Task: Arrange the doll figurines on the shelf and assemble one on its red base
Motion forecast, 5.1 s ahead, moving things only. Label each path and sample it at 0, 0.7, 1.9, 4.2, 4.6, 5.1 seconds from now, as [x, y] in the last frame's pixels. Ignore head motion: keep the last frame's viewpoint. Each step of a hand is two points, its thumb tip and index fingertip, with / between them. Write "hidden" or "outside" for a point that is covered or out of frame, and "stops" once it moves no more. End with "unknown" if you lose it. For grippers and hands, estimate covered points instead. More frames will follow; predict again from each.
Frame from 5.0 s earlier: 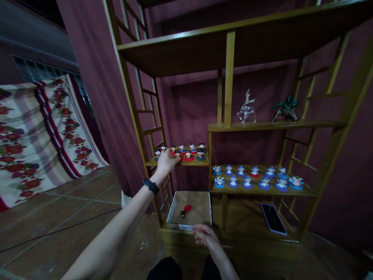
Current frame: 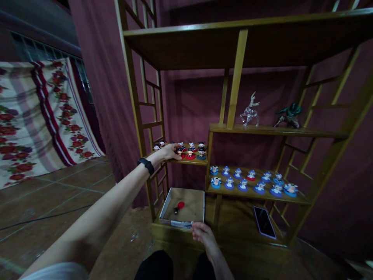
small black-haired doll figurine: [176, 211] [176, 211] [176, 211] hidden [180, 189] [177, 191]
round red base: [181, 205] [181, 205] [181, 205] [172, 195] [177, 196] [175, 196]
left hand: [182, 160]/[185, 148] [183, 160]/[185, 147] [166, 184]/[165, 178] [169, 195]/[170, 194] [174, 195]/[175, 194] [173, 194]/[174, 194]

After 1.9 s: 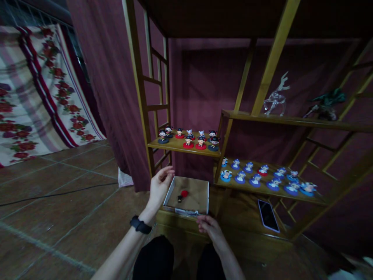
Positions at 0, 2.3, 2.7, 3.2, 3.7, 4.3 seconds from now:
small black-haired doll figurine: [180, 198] hidden [183, 178] stops
round red base: [185, 194] [175, 183] [180, 184] stops
left hand: [172, 174]/[171, 167] [173, 183]/[173, 182] [178, 183]/[179, 183] stops

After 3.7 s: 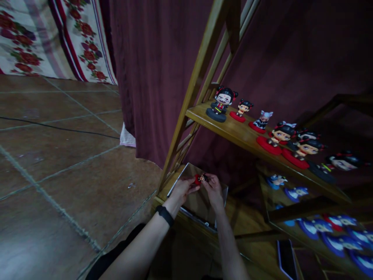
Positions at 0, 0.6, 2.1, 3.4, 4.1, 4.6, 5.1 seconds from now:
small black-haired doll figurine: [203, 178] [203, 178] [199, 176] [211, 180] [207, 176] stops
round red base: [197, 180] [199, 181] [197, 181] [205, 176] [201, 172] stops
left hand: [196, 179]/[196, 178] [199, 178]/[197, 179] [196, 179]/[196, 177] [204, 178]/[202, 175] [202, 176]/[201, 172] stops

